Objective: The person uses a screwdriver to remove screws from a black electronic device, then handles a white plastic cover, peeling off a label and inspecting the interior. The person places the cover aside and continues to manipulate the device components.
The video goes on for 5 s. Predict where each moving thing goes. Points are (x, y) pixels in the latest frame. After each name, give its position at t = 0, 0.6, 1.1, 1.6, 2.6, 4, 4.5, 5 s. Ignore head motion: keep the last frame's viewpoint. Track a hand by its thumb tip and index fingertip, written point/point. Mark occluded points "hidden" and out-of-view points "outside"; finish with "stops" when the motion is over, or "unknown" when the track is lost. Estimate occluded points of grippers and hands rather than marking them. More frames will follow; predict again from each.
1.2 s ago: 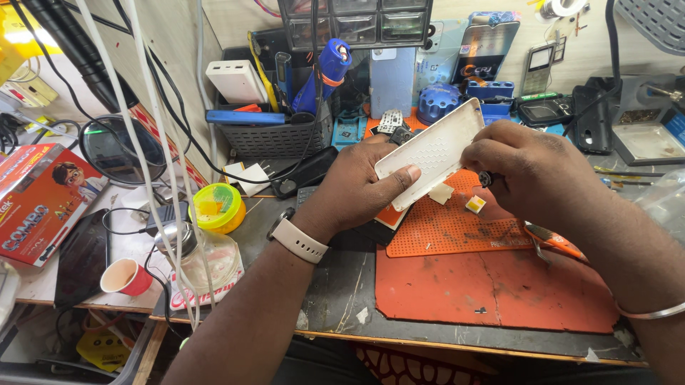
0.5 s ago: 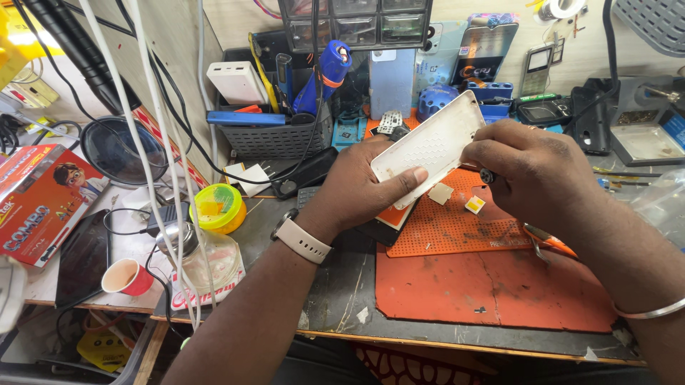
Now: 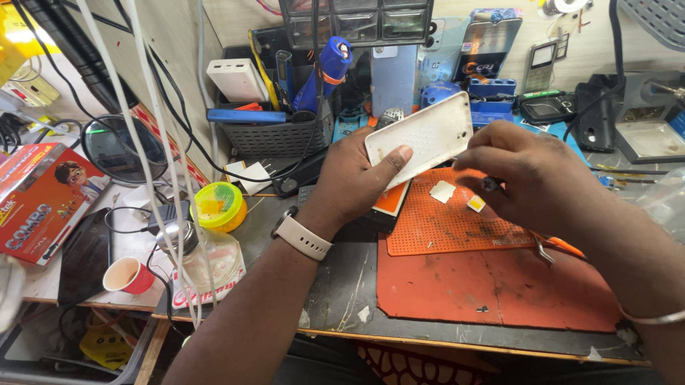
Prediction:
white plastic phone back cover: (420, 139) (422, 140) (432, 147) (428, 146) (479, 128) (452, 195) (458, 195) (455, 212)
black smartphone with orange battery: (387, 198) (387, 198) (387, 198) (387, 198) (395, 186) (438, 169) (450, 173) (458, 187)
small dark screwdriver: (488, 184) (441, 244) (478, 177) (475, 185) (581, 107) (494, 158) (489, 151) (486, 156)
left hand: (406, 152)/(401, 144) (412, 151)/(400, 142) (420, 160)/(408, 158) (416, 158)/(409, 156) (410, 173)/(395, 133) (422, 163)/(419, 139) (432, 173)/(429, 150) (450, 188)/(457, 164)
right hand: (470, 189)/(458, 172) (454, 254)/(434, 242) (462, 181)/(456, 167) (455, 184)/(446, 171) (534, 105)/(525, 113) (463, 165)/(465, 166) (474, 162)/(464, 147) (479, 171)/(457, 158)

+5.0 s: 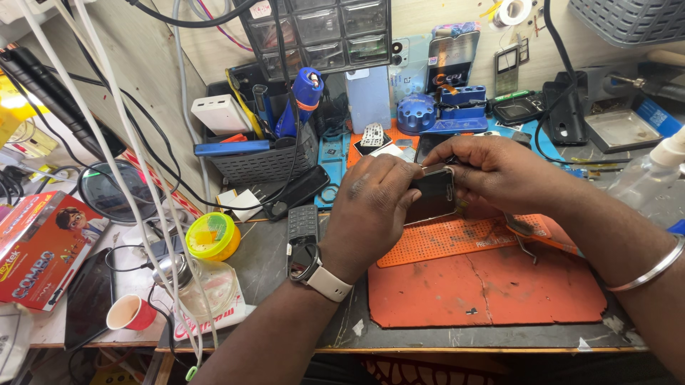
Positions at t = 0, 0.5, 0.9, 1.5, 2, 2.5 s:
black smartphone with orange battery: (417, 197) (423, 203) (422, 207) (406, 177) (406, 167) (412, 154)
small dark screwdriver: (453, 160) (454, 168) (455, 172) (463, 165) (479, 147) (466, 156)
left hand: (419, 196)/(420, 173) (425, 204)/(426, 180) (424, 206)/(417, 183) (377, 158)/(368, 169) (387, 168)/(379, 175) (416, 194)/(411, 180)
right hand: (448, 175)/(426, 165) (468, 192)/(430, 177) (436, 200)/(430, 186) (439, 200)/(446, 183) (445, 165)/(443, 161) (432, 163)/(436, 169)

